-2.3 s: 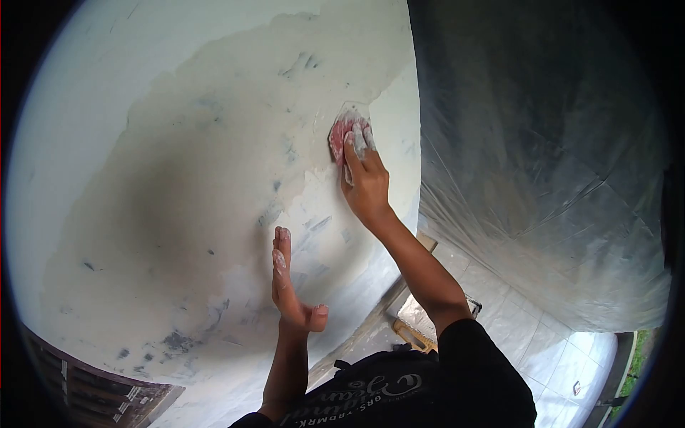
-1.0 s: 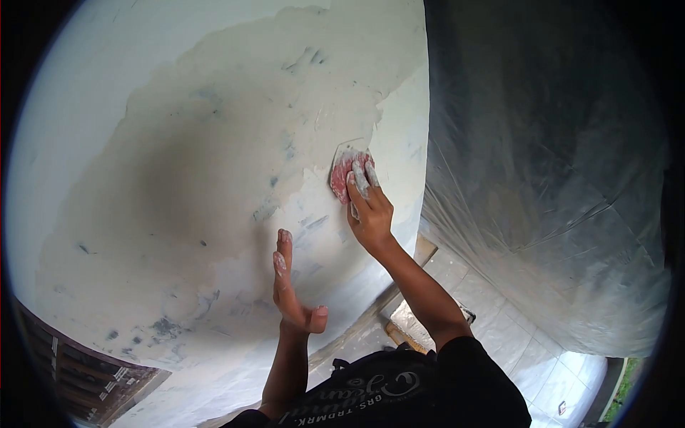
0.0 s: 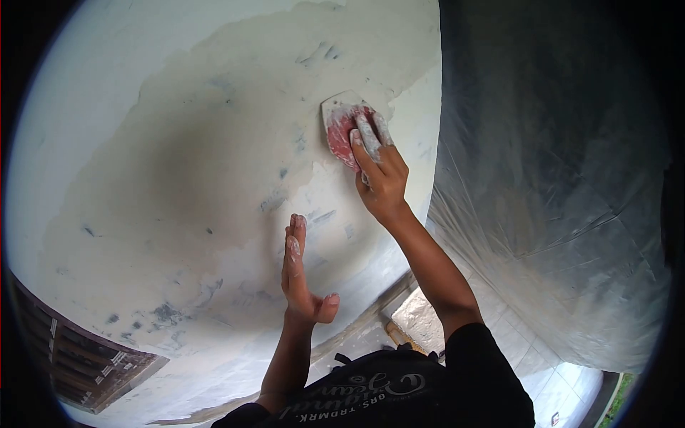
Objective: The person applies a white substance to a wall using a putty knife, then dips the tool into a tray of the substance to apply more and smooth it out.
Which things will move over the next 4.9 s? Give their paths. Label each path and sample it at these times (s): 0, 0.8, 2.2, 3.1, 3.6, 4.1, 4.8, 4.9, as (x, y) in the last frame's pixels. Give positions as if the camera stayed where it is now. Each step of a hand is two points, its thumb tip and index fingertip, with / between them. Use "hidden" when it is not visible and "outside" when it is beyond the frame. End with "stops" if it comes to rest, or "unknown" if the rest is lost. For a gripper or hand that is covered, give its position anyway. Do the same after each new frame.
red plastering trowel: (349, 128) (342, 138) (341, 135) (340, 187) (341, 206) (332, 202) (352, 195) (367, 153)
left hand: (334, 292)/(288, 237) (336, 254)/(300, 201) (284, 163)/(273, 104) (314, 54)/(346, 18) (323, 62)/(352, 25) (319, 74)/(349, 36) (351, 74)/(382, 36) (347, 73)/(377, 34)
right hand: (364, 164)/(353, 136) (355, 166)/(344, 141) (353, 167)/(339, 135) (353, 214)/(341, 186) (354, 231)/(341, 203) (341, 227)/(331, 200) (357, 229)/(355, 192) (370, 187)/(376, 144)

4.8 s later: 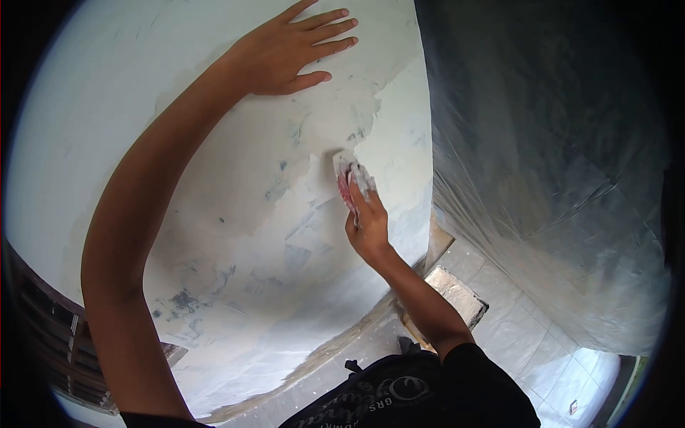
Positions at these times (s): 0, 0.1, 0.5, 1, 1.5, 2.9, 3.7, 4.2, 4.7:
red plastering trowel: (348, 182) (357, 142) (343, 191) (328, 185) (314, 157) (362, 190) (377, 131) (356, 173) (319, 218)
right hand: (356, 213)/(349, 178) (363, 174)/(362, 133) (352, 219)/(346, 187) (336, 214)/(324, 184) (321, 187)/(310, 157) (364, 218)/(365, 183) (372, 165)/(381, 128) (360, 202)/(364, 167) (332, 243)/(320, 214)

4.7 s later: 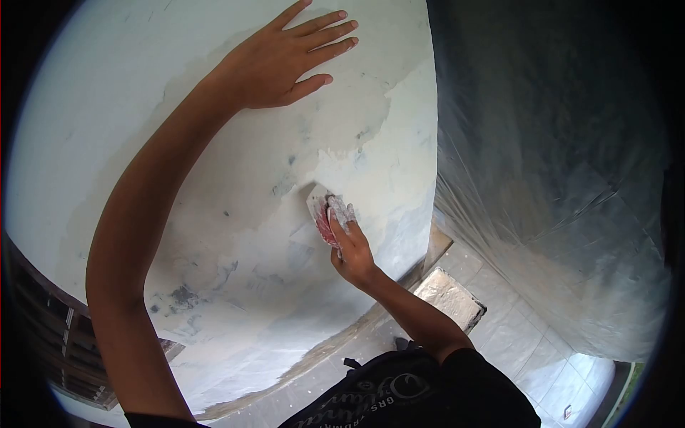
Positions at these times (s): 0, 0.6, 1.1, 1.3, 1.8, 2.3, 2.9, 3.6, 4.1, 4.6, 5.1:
red plastering trowel: (325, 215) (364, 116) (380, 156) (396, 109) (406, 137) (373, 164) (349, 191) (397, 130) (368, 187) (394, 102) (399, 85)
left hand: (329, 77)/(351, 39) (331, 81)/(355, 42) (329, 78)/(361, 45) (335, 76)/(367, 45) (355, 78)/(386, 50) (345, 69)/(377, 43) (334, 65)/(370, 40) (354, 63)/(381, 28) (336, 66)/(373, 44) (354, 62)/(391, 42) (366, 58)/(403, 41)
right hand: (337, 241)/(327, 211) (364, 153)/(368, 115) (382, 182)/(385, 149) (394, 136)/(400, 101) (402, 162)/(414, 128) (375, 194)/(380, 159) (357, 224)/(354, 189) (396, 160)/(405, 125) (376, 219)/(374, 182) (395, 130)/(395, 96) (407, 117)/(413, 82)

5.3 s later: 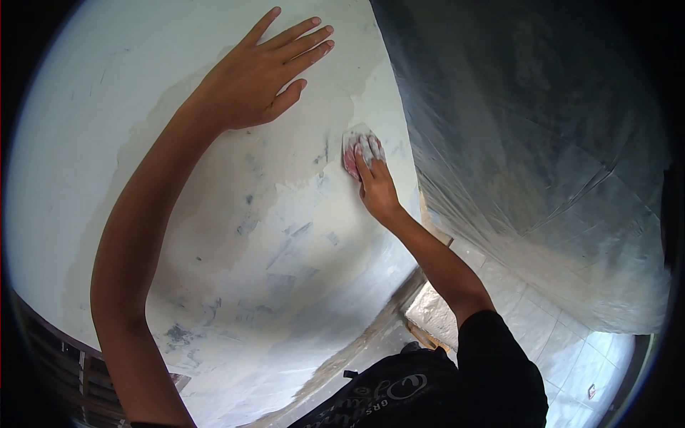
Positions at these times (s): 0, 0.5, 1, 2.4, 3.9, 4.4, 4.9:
red plastering trowel: (359, 152) (350, 116) (342, 102) (366, 134) (407, 128) (378, 93) (374, 130)
left hand: (291, 74)/(329, 45) (294, 87)/(327, 58) (301, 83)/(328, 56) (305, 89)/(334, 61) (293, 95)/(324, 64) (309, 85)/(342, 56) (318, 76)/(345, 39)
right hand: (368, 179)/(358, 148) (358, 142)/(346, 109) (356, 135)/(344, 98) (375, 160)/(367, 129) (401, 150)/(402, 123) (381, 114)/(380, 87) (384, 151)/(374, 128)

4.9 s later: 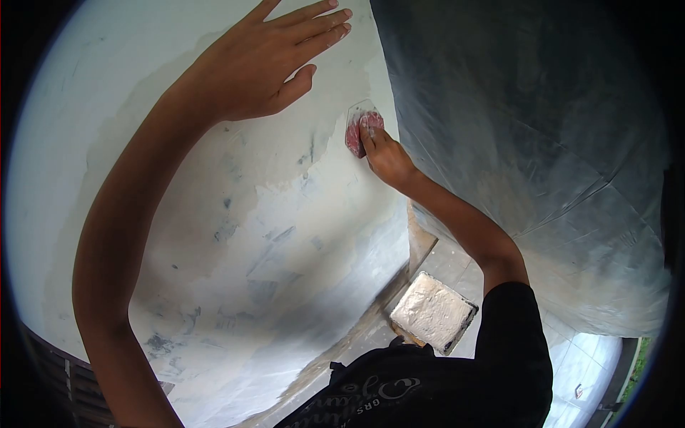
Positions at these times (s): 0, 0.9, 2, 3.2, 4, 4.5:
red plastering trowel: (363, 128) (351, 164) (365, 142) (364, 166) (340, 112) (365, 138)
left hand: (306, 67)/(339, 26) (298, 69)/(346, 37) (303, 88)/(335, 57) (282, 89)/(316, 58) (288, 76)/(315, 47) (279, 81)/(306, 52)
right hand: (373, 151)/(364, 127) (360, 192)/(353, 162) (367, 164)/(366, 132) (366, 188)/(364, 155) (348, 139)/(343, 100) (370, 164)/(364, 128)

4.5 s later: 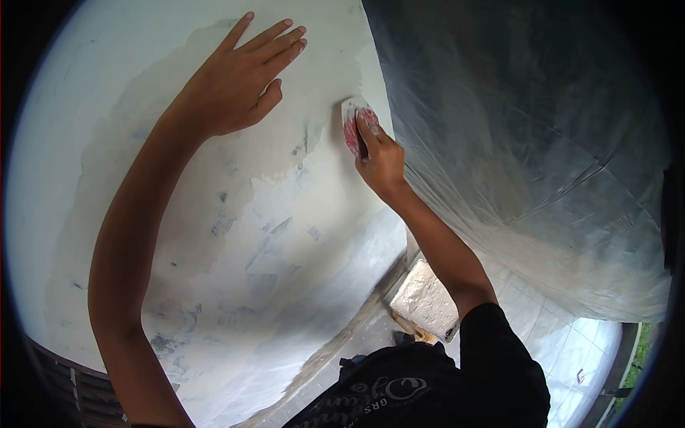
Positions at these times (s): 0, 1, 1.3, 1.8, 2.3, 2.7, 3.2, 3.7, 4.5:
red plastering trowel: (359, 127) (358, 145) (343, 110) (330, 99) (350, 94) (369, 129) (367, 141) (382, 167) (440, 288)
left hand: (271, 73)/(297, 43) (285, 80)/(317, 49) (288, 85)/(321, 55) (286, 73)/(312, 44) (279, 77)/(314, 45) (290, 91)/(313, 63) (274, 101)/(301, 71) (312, 137)/(336, 104) (371, 306)/(371, 273)
right hand: (364, 153)/(357, 117) (361, 169)/(359, 136) (350, 135)/(342, 97) (337, 124)/(329, 89) (358, 119)/(351, 81) (371, 149)/(367, 119) (367, 162)/(364, 130) (385, 184)/(381, 159) (453, 293)/(454, 277)

